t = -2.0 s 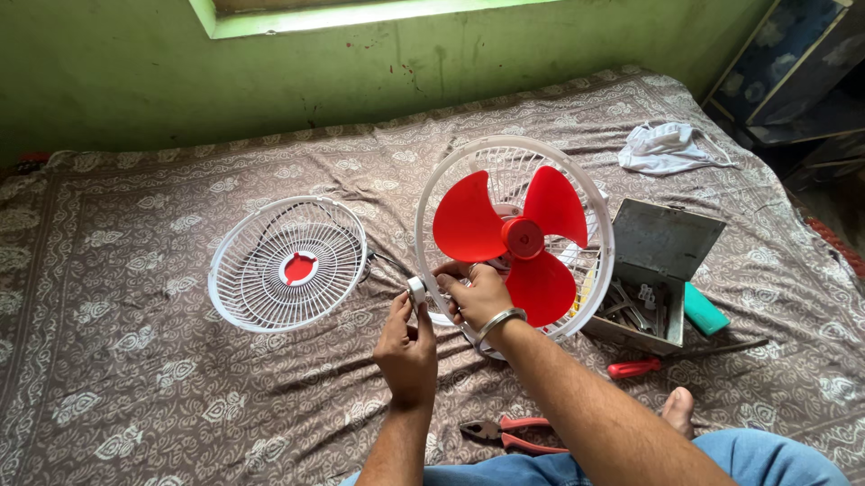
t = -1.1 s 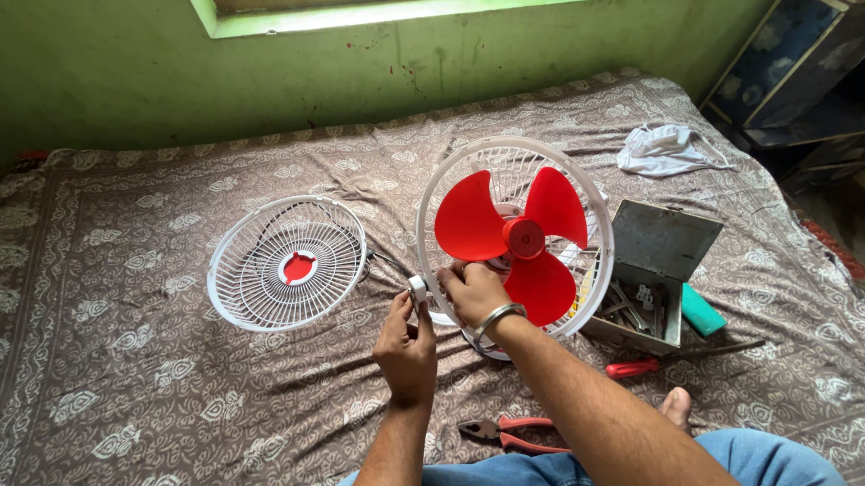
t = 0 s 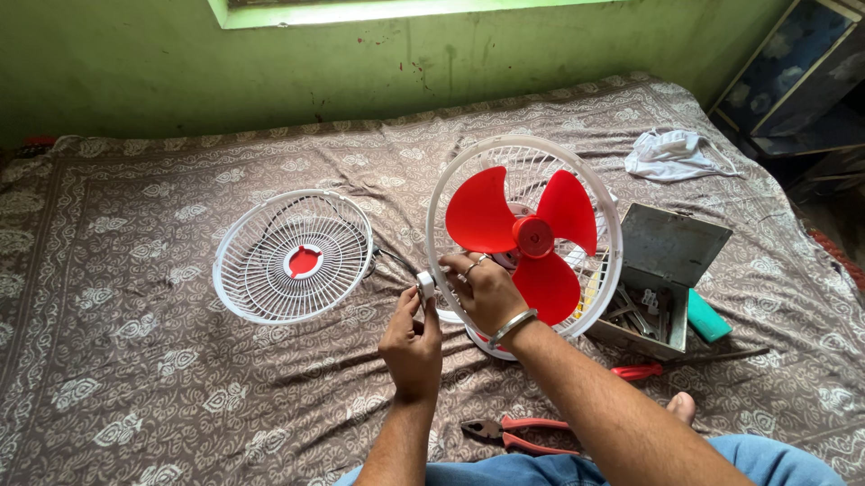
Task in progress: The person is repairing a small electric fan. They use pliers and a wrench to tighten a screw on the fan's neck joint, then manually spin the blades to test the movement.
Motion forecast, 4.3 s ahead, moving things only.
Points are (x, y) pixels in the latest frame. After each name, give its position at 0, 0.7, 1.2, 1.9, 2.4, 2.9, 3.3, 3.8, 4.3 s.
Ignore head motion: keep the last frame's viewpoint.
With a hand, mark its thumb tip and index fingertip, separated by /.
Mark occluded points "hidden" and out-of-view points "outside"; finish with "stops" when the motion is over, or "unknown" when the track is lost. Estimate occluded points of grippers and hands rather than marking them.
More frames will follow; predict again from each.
right hand: (451, 278)/(443, 263) (449, 279)/(447, 264) (453, 274)/(448, 267) (453, 279)/(451, 271) (453, 277)/(450, 270) (454, 276)/(451, 270) (488, 421)/(505, 416) (525, 441)/(532, 437) (525, 448)/(528, 444)

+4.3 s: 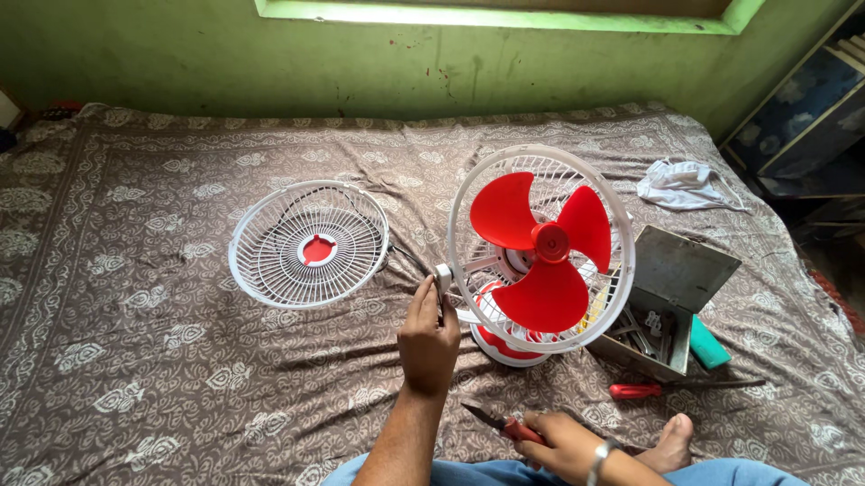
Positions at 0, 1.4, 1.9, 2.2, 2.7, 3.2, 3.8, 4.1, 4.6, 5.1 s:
red-handled pliers: (518, 431) (510, 319) (511, 319) (516, 302) (508, 323) (506, 325) (516, 312) (505, 325) (515, 318) (513, 328)
right hand: (523, 449)/(525, 445) (516, 304)/(511, 313) (511, 306)/(510, 315) (502, 281)/(517, 303) (510, 308)/(513, 322) (503, 317)/(505, 327) (510, 285)/(517, 301) (508, 317)/(507, 326) (509, 295)/(518, 314) (510, 312)/(516, 327)

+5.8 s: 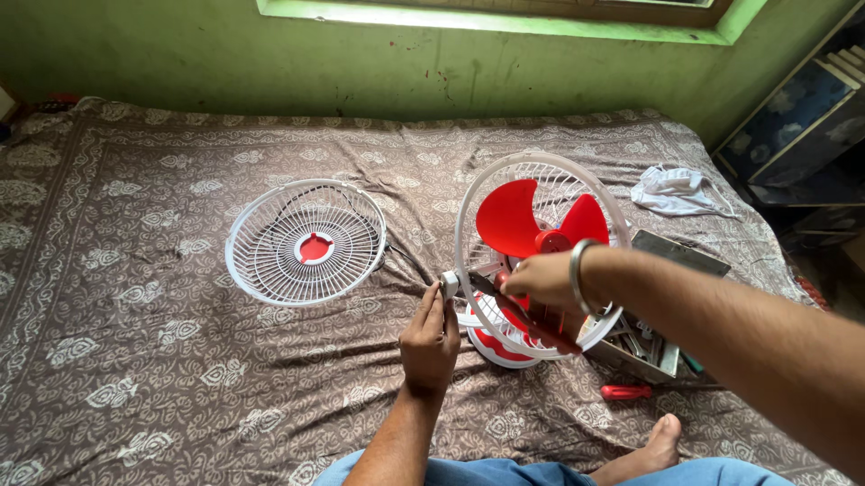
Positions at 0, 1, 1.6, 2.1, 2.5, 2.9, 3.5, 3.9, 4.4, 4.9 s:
red-handled pliers: (522, 311) (513, 329) (514, 312) (508, 332) (516, 319) (513, 326) (509, 326) (512, 323) (507, 329) (524, 307)
right hand: (500, 286)/(509, 301) (503, 317)/(512, 326) (496, 294)/(511, 313) (500, 326)/(509, 337) (501, 299)/(516, 320) (498, 306)/(509, 330) (498, 303)/(505, 321) (494, 294)/(506, 315) (504, 318)/(506, 331) (506, 277)/(518, 301)

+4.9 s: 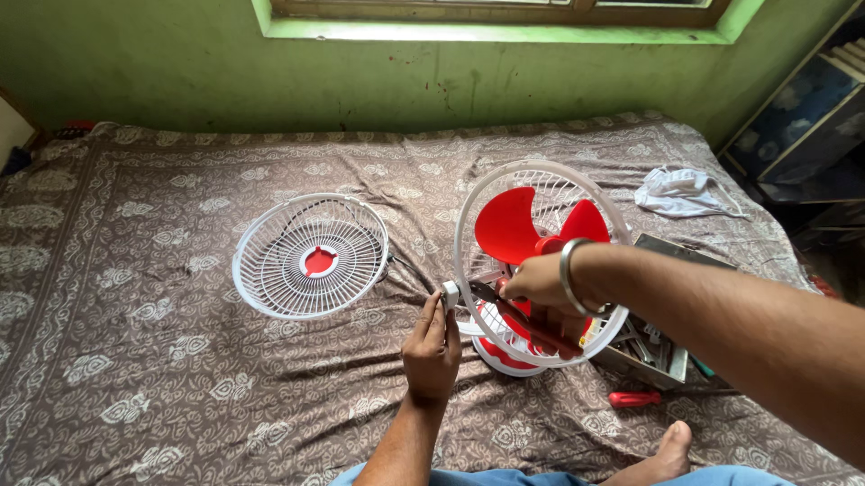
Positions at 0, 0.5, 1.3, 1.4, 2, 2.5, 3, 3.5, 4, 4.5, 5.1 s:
red-handled pliers: (522, 316) (512, 341) (515, 322) (515, 334) (510, 340) (531, 419) (519, 427) stops
small metal wrench: (445, 320) (447, 320) (441, 318) (444, 318) (443, 320) (443, 318) (413, 315) (411, 310) (417, 307) (423, 304) (425, 303)
left hand: (448, 309)/(441, 298) (449, 311)/(443, 296) (444, 309)/(438, 294) (447, 310)/(440, 296) (448, 311)/(441, 296) (446, 312)/(439, 295) (418, 317)/(418, 308) (428, 299)/(423, 290) (436, 296)/(427, 285) (457, 303)/(438, 284) (457, 300)/(440, 282)
right hand: (503, 286)/(516, 310) (504, 330)/(513, 339) (498, 300)/(511, 318) (505, 313)/(509, 328) (515, 334)/(515, 343) (531, 430)/(532, 416) (520, 423)/(534, 406) (563, 348)/(554, 361) (519, 323)/(529, 356) (508, 317)/(519, 328) (460, 285)/(454, 284)

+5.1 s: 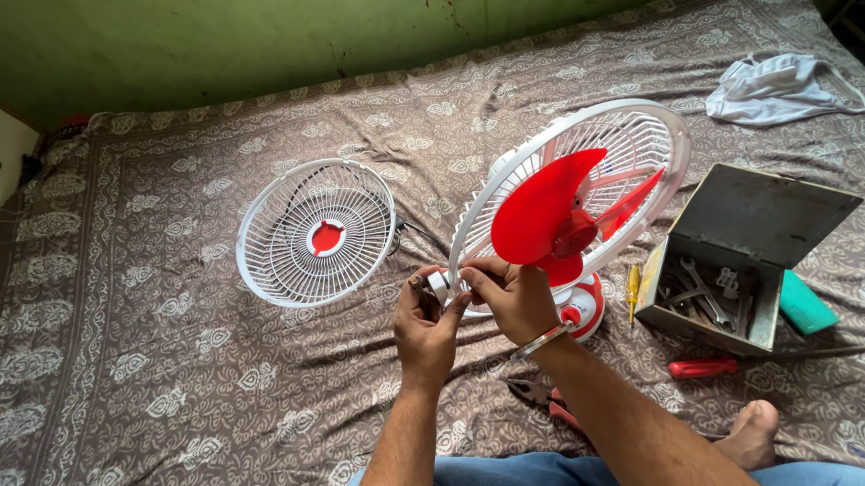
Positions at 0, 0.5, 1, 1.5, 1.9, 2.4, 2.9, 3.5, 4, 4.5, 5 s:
small metal wrench: (426, 300) (427, 302) (428, 300) (432, 304) (427, 307) (425, 302) (429, 310) (430, 307) (435, 317) (430, 315) (437, 326)
left hand: (465, 294)/(443, 272) (465, 296)/(443, 273) (460, 297)/(444, 272) (464, 300)/(445, 273) (459, 300)/(438, 271) (425, 315)/(428, 295) (435, 307)/(439, 293) (446, 325)/(413, 287) (441, 314)/(441, 296) (435, 312)/(421, 291) (428, 306)/(425, 296)

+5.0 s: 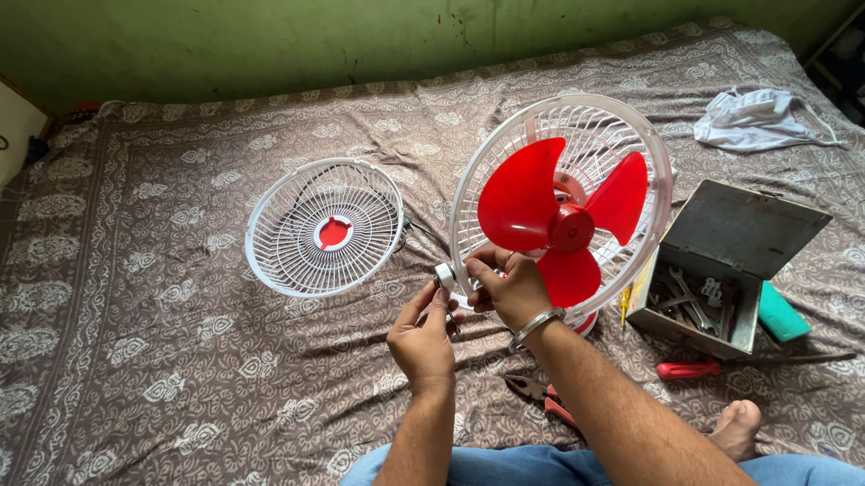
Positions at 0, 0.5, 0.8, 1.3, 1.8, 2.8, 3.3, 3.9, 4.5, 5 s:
left hand: (440, 291)/(436, 282) (441, 294)/(438, 290) (444, 293)/(440, 291) (445, 292)/(442, 291) (443, 287)/(440, 284) (439, 287)/(436, 269) (442, 291)/(437, 274) (456, 294)/(459, 279) stops

